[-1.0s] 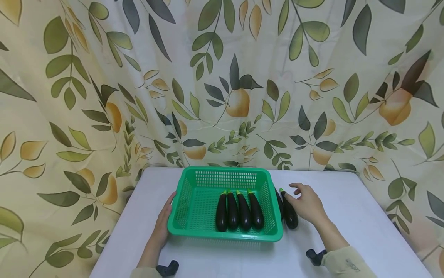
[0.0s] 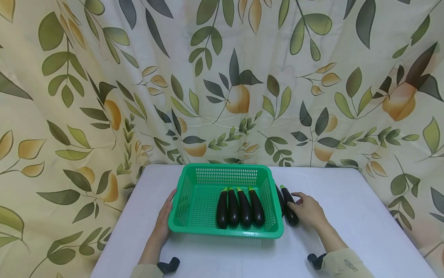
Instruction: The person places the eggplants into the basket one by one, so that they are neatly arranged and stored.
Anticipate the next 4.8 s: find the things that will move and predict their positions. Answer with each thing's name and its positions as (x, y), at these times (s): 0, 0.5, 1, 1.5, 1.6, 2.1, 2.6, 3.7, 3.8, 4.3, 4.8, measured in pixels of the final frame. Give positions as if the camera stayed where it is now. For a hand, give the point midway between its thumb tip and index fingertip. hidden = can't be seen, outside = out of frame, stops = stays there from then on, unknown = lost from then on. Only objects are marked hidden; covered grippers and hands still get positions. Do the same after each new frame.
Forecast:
dark purple eggplant: (289, 206) (290, 207) (290, 207) (292, 204) (293, 203) (292, 197) (289, 190) (271, 189) (270, 189) (260, 190) (250, 191)
right hand: (298, 198) (298, 199) (299, 199) (301, 197) (302, 196) (300, 191) (297, 183) (279, 180) (278, 181) (268, 183) (258, 185)

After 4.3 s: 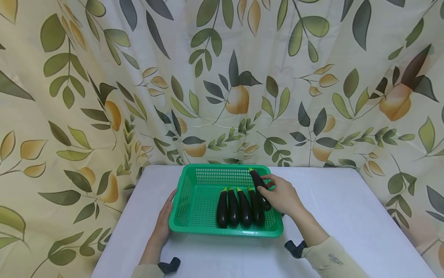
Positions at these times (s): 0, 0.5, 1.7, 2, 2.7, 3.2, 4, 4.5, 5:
dark purple eggplant: (260, 189) (250, 190) (230, 198) (227, 199) (218, 201) (213, 204) (210, 208) (207, 211) (208, 211)
right hand: (267, 183) (257, 185) (235, 193) (231, 193) (222, 194) (218, 197) (215, 199) stops

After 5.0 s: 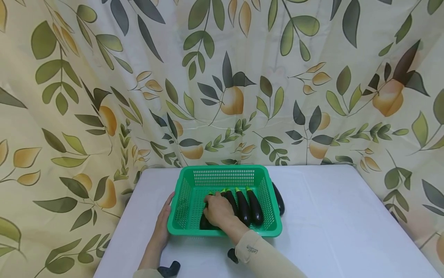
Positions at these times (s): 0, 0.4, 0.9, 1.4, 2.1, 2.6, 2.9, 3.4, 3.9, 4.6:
right hand: (213, 203) (215, 200) (228, 192) (249, 185) (275, 181) (287, 186) (285, 190) (283, 191) (286, 190) (289, 187)

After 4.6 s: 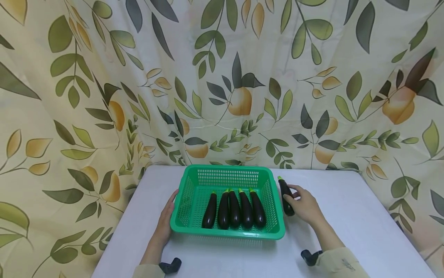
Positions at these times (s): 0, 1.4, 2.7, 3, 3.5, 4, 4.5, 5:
dark purple eggplant: (287, 196) (281, 189) (245, 196) (241, 197) (230, 200) (220, 202) (211, 205) (208, 207)
right hand: (294, 190) (288, 180) (252, 190) (247, 192) (236, 195) (225, 198) (216, 198) (212, 199)

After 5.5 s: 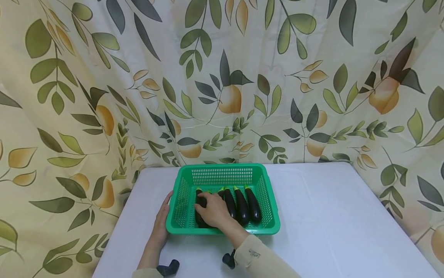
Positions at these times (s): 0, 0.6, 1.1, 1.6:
right hand: (205, 199) (200, 200) (200, 202) (245, 195)

